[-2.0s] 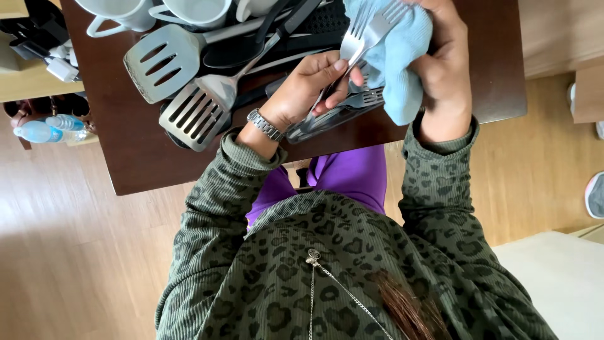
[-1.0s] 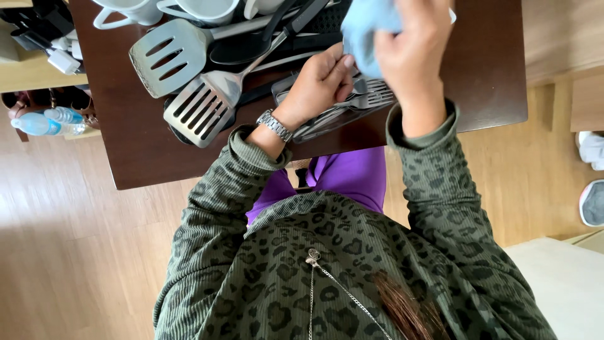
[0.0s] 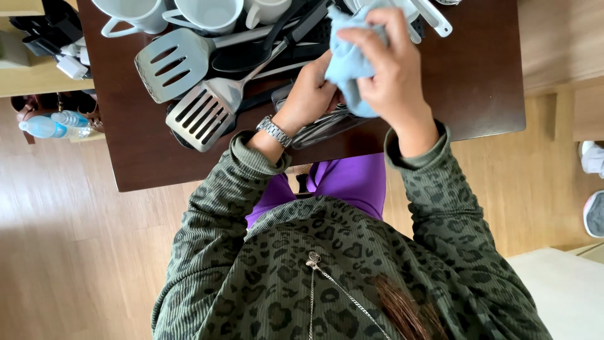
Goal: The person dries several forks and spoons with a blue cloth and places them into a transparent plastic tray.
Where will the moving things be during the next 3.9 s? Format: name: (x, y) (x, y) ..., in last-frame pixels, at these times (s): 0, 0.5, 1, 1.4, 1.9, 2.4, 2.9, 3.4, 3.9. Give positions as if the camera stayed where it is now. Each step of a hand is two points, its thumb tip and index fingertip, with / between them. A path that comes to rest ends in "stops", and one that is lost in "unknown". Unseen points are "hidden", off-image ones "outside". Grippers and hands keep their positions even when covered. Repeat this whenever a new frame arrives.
light blue cloth: (351, 59) (354, 76) (328, 87) (341, 106) (335, 110) (338, 118) (341, 120) (348, 120) (351, 119)
bunch of metal forks: hidden (317, 51) (305, 46) (312, 57) (298, 73) (303, 83) (296, 77) (295, 72) (298, 73)
left hand: (339, 73)/(355, 65) (325, 63)/(336, 72) (311, 55)/(333, 49) (308, 54)/(332, 60) (320, 73)/(356, 67) (303, 71)/(358, 74) (271, 50)/(331, 48) (265, 41)/(324, 37) (271, 45)/(329, 38)
right hand: (375, 59)/(348, 33) (362, 71)/(377, 33) (331, 72)/(327, 41) (349, 97)/(345, 82) (330, 100)/(329, 86) (340, 112)/(334, 91) (342, 117)/(337, 95) (348, 118)/(348, 106) (353, 115)/(349, 100)

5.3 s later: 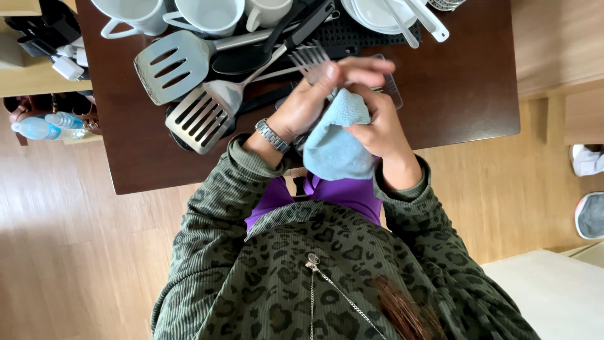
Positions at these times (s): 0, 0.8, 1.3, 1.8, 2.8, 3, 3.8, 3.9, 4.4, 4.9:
light blue cloth: (338, 137) (340, 132) (359, 121) (356, 62) (435, 41) (358, 57) (402, 39) (455, 29) (414, 47) (342, 84)
bunch of metal forks: (323, 77) (334, 53) (304, 48) (324, 54) (356, 65) (358, 68) (364, 76) (365, 77) (343, 61) (318, 42)
left hand: (331, 62)/(379, 80) (332, 56)/(358, 41) (293, 33)/(321, 26) (348, 72)/(351, 85) (357, 77)/(357, 95) (360, 83)/(356, 99) (359, 91)/(363, 113) (361, 88)/(368, 108) (361, 101)/(358, 116) (327, 50)/(351, 30)
right hand: (343, 118)/(341, 99) (346, 108)/(350, 81) (380, 99)/(376, 85) (357, 60)/(350, 45) (430, 45)/outside (361, 46)/(350, 25) (443, 24)/outside (486, 16)/outside (399, 35)/(419, 21) (340, 90)/(357, 44)

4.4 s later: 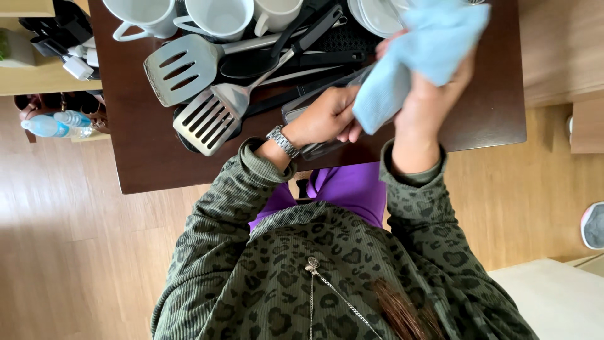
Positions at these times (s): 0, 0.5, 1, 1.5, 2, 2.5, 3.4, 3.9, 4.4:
light blue cloth: (420, 52) (348, 88) (354, 97) (365, 105) (356, 104) (359, 111) (359, 116) (366, 112) (367, 110)
bunch of metal forks: (349, 64) (325, 46) (316, 48) (332, 59) (325, 74) (335, 72) (342, 87) (342, 84) (348, 86)
left hand: (366, 105)/(363, 119) (333, 54)/(357, 35) (311, 44)/(338, 56) (349, 69)/(366, 66) (352, 80)/(365, 73) (355, 81)/(365, 77) (342, 83)/(362, 78) (335, 74)/(354, 71) (345, 77)/(355, 76)
right hand: (405, 41)/(425, 27) (346, 93)/(363, 48) (350, 93)/(356, 65) (357, 92)/(362, 68) (356, 85)/(373, 53) (351, 105)/(361, 73) (367, 116)/(360, 89) (369, 114)/(365, 81) (367, 110)/(368, 80)

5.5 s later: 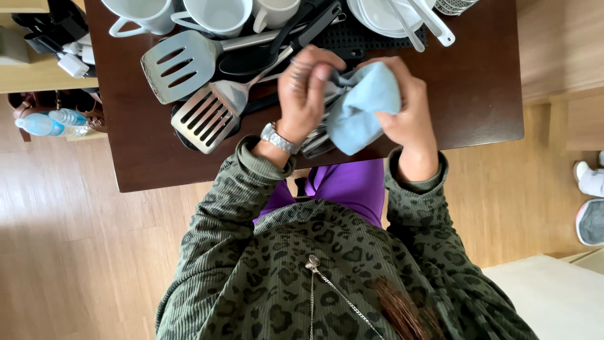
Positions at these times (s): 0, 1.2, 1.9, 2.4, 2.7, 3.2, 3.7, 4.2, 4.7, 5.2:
light blue cloth: (363, 106) (357, 109) (364, 64) (344, 69) (447, 52) (519, 88) (414, 76) stops
bunch of metal forks: (337, 79) (319, 53) (333, 33) (354, 11) (331, 47) (314, 48) (335, 59) (417, 33) (426, 6) hidden
left hand: (322, 63)/(338, 66) (325, 53)/(344, 45) (344, 59)/(354, 71) (350, 72)/(352, 73) (336, 51)/(349, 72) (317, 45)/(334, 50) (348, 61)/(358, 72) (356, 68)/(369, 55) (365, 64)/(374, 57) (354, 59)/(365, 49)
right hand: (368, 96)/(366, 71) (360, 98)/(360, 75) (366, 57)/(380, 30) (346, 51)/(352, 35) (465, 42)/(472, 25) (539, 85)/(564, 71) (367, 90)/(360, 69) (413, 56)/(404, 58) outside unknown

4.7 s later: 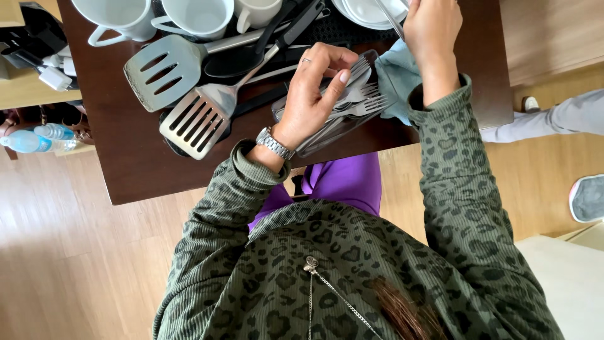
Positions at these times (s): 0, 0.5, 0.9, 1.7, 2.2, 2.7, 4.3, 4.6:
light blue cloth: (398, 80) (398, 80) (398, 80) (398, 80) (412, 66) (410, 63) outside outside
bunch of metal forks and spoons: (353, 76) (353, 76) (353, 76) (331, 71) (341, 34) (328, 18) hidden hidden
left hand: (345, 72)/(355, 63) (333, 68)/(345, 56) (337, 63)/(344, 54) (306, 80)/(301, 89) (325, 47)/(315, 47) outside outside outside

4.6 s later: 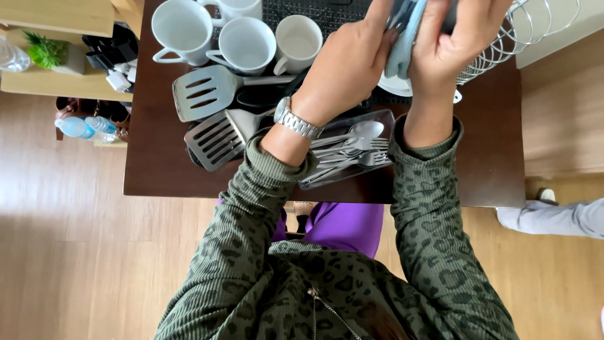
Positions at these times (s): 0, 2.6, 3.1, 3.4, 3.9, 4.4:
light blue cloth: (406, 33) hidden hidden (406, 91) (397, 88) (405, 68)
bunch of metal forks and spoons: hidden (369, 76) (392, 69) (388, 64) (369, 67) (351, 67)
left hand: (391, 34)/outside (381, 62)/(379, 67) (390, 77)/(391, 78) (387, 76)/(385, 70) (371, 76)/(358, 79) (356, 72)/(358, 62)

